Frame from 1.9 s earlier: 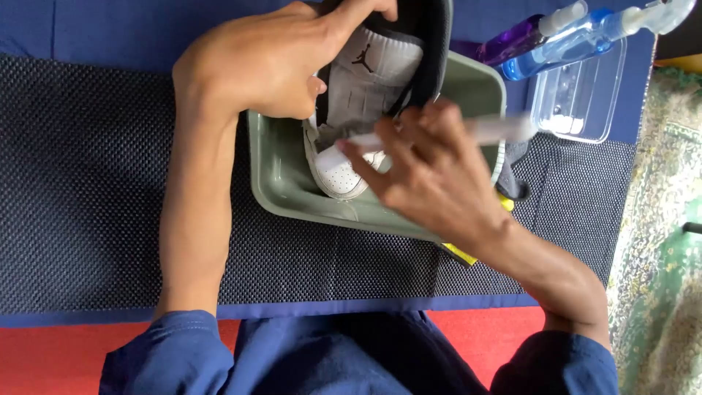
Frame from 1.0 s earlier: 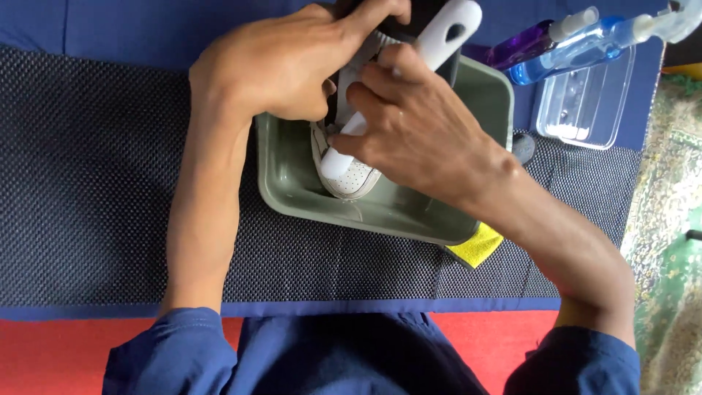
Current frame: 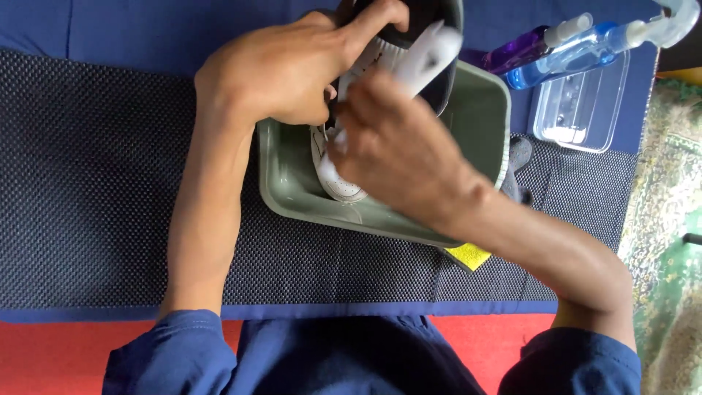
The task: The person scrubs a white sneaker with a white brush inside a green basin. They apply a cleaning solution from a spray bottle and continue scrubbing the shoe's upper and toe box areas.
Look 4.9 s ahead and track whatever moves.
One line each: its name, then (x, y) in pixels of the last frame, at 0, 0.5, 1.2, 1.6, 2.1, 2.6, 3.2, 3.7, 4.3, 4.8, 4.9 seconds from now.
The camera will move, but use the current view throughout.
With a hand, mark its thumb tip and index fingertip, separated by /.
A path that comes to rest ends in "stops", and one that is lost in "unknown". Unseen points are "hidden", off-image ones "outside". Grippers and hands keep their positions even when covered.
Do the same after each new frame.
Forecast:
white sneaker: (362, 75) (349, 98) (363, 78) (355, 94) (378, 72) (377, 69) (377, 81) (376, 68) (371, 68) (360, 92) (361, 76)
white scrub brush: (389, 99) (409, 84) (382, 109) (415, 81) (393, 105) (389, 105) (380, 115) (397, 97) (391, 104) (432, 72) (405, 91)
left hand: (301, 107)/(399, 31) (313, 102)/(396, 29) (301, 99)/(397, 29) (305, 104)/(395, 32) (321, 92)/(393, 36) (322, 92)/(395, 33) (319, 90)/(390, 36) (318, 92)/(393, 34) (316, 92)/(392, 35) (325, 102)/(395, 32) (313, 92)/(396, 34)
right hand: (352, 141)/(350, 137) (345, 116)/(343, 116) (347, 136)/(349, 148) (371, 125)/(362, 130) (362, 142)/(359, 144) (362, 144)/(351, 143) (353, 146)/(344, 137) (362, 138)/(354, 136) (360, 143)/(353, 141) (368, 92)/(368, 108) (363, 135)/(362, 134)

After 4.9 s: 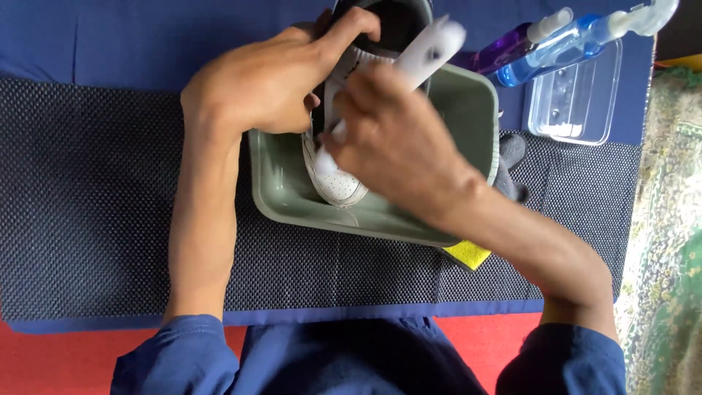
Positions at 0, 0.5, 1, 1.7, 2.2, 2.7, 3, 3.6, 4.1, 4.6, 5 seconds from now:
white sneaker: (342, 82) (340, 98) (353, 73) (343, 97) (336, 93) (348, 72) (349, 70) (362, 78) (356, 77) (340, 87) (353, 74)
white scrub brush: (386, 94) (403, 80) (379, 104) (400, 86) (387, 91) (359, 113) (357, 110) (358, 121) (353, 122) (385, 85) (356, 118)
left hand: (297, 100)/(373, 40) (316, 109)/(370, 41) (298, 96)/(370, 40) (299, 104)/(372, 42) (297, 93)/(369, 39) (298, 104)/(371, 41) (297, 101)/(371, 40) (298, 101)/(368, 38) (301, 97)/(366, 40) (303, 110)/(371, 39) (301, 102)/(369, 41)
right hand: (348, 138)/(347, 137) (362, 96)/(352, 119) (349, 144)/(342, 142) (355, 109)/(348, 125) (336, 131)/(336, 131) (338, 161)/(321, 157) (337, 157)/(322, 158) (347, 159)/(332, 157) (330, 165)/(326, 161) (346, 134)/(333, 139) (336, 157)/(326, 156)

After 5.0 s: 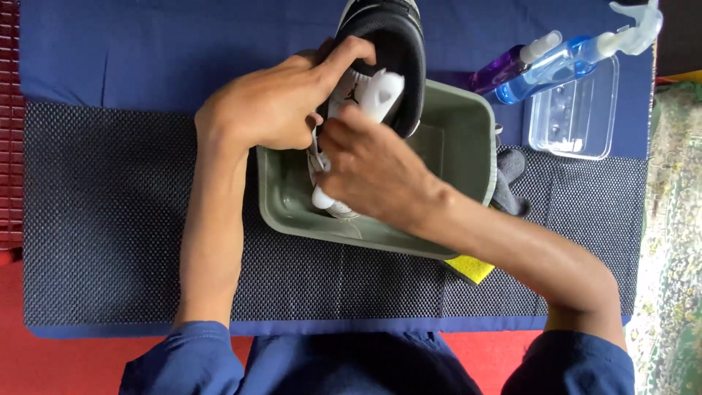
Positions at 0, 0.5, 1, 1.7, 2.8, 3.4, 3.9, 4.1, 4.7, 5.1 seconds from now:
white sneaker: (353, 97) (348, 86) (340, 114) (355, 119) (359, 120) (341, 115) (356, 116) (356, 112) (364, 119) (356, 128)
white scrub brush: (358, 136) (374, 114) (390, 101) (416, 186) (465, 158) (389, 124) (371, 154) (380, 145) (366, 168) (424, 189)
left hand: (306, 122)/(368, 66) (296, 123)/(369, 63) (306, 124)/(368, 63) (299, 125)/(370, 58) (294, 122)/(353, 75) (299, 134)/(353, 77) (293, 122)/(355, 78) (294, 123)/(359, 78) (303, 121)/(363, 77) (306, 121)/(368, 69)
right hand: (338, 172)/(330, 172) (350, 156)/(341, 156) (352, 135)/(340, 149) (370, 200)/(347, 201) (405, 162)/(388, 166) (351, 159)/(337, 154) (338, 176)/(345, 178) (346, 174)/(346, 173) (343, 177)/(346, 190) (405, 199)/(373, 192)

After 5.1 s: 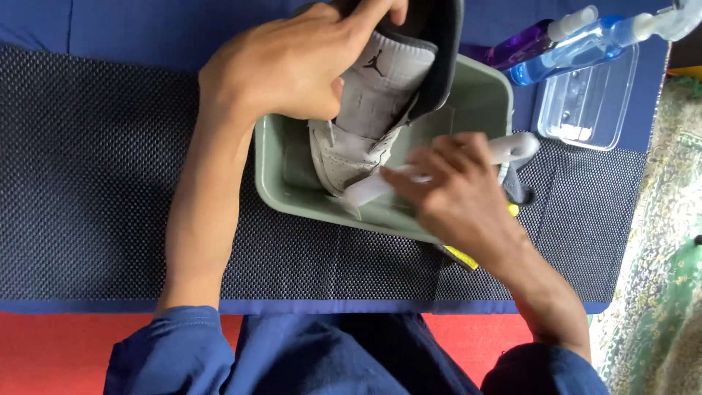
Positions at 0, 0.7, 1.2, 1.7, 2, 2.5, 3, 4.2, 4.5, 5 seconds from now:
white scrub brush: (439, 170) (439, 173) (427, 187) (417, 191) (423, 190) (408, 192) (402, 179) (429, 194) (426, 195) (401, 194)
left hand: (316, 84)/(393, 27) (318, 82)/(393, 21) (322, 85)/(395, 19) (316, 86)/(401, 22) (320, 81)/(406, 7) (331, 90)/(403, 6) (317, 81)/(378, 37) (317, 78)/(370, 48) (327, 86)/(406, 8) (320, 78)/(380, 40)
right hand: (416, 180)/(383, 170) (434, 180)/(391, 163) (413, 190)/(381, 176) (409, 194)/(374, 180) (408, 197)/(378, 181) (398, 196)/(366, 178) (395, 186)/(364, 162) (411, 199)/(396, 174) (410, 202)/(397, 176) (384, 203)/(363, 179)

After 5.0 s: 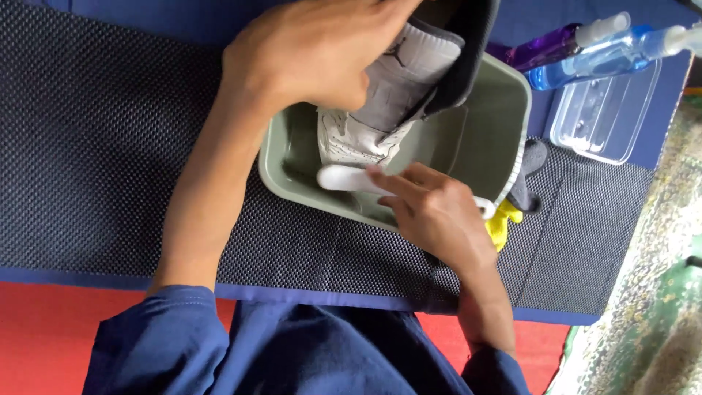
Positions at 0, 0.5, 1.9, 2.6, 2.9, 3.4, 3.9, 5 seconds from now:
white sneaker: (387, 90) (387, 88) (410, 76) (415, 73) (411, 72) (405, 75) (404, 45) (412, 78)
white scrub brush: (406, 190) (425, 198) (424, 184) (425, 176) (425, 176) (478, 155) (415, 94) (545, 142)
left hand: (334, 61)/(401, 25) (335, 65)/(400, 24) (361, 55)/(393, 24) (367, 59)/(396, 16) (357, 60)/(398, 6) (343, 53)/(410, 1) (341, 72)/outside (362, 62)/outside
right hand: (387, 198)/(369, 172) (406, 202)/(388, 182) (404, 184)/(387, 165) (411, 174)/(396, 151) (406, 173)/(391, 149) (459, 149)/(414, 135) (374, 123)/(364, 111) (517, 145)/(475, 140)

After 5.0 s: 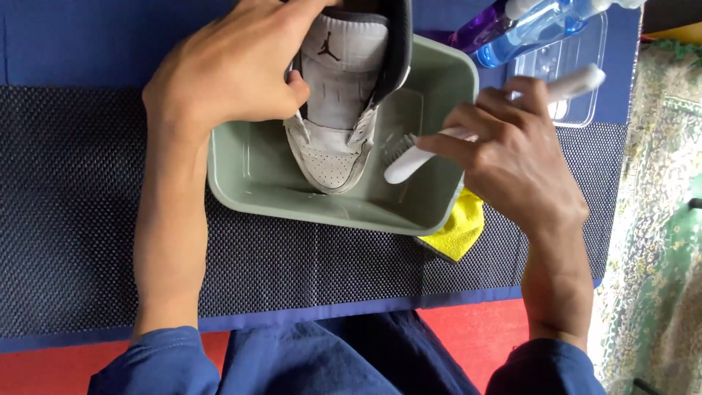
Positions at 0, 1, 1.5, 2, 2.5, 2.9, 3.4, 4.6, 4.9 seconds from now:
white scrub brush: (488, 124) (417, 137) (427, 126) (439, 113) (446, 107) (421, 130) (502, 117) (490, 194) (472, 183)
left hand: (286, 83)/outside (300, 87)/(316, 23) (301, 84)/(315, 30) (302, 85)/(311, 34) (303, 83)/(308, 40) (303, 86)/(322, 15) (305, 85)/(311, 24) (307, 83)/(341, 2) (305, 85)/outside
right hand: (463, 132)/(421, 134) (380, 164)/(363, 168) (389, 144)/(375, 156) (419, 134)/(386, 138) (420, 128)/(392, 133) (395, 155)/(370, 161) (477, 126)/(436, 127) (492, 189)/(503, 163) (459, 190)/(490, 157)

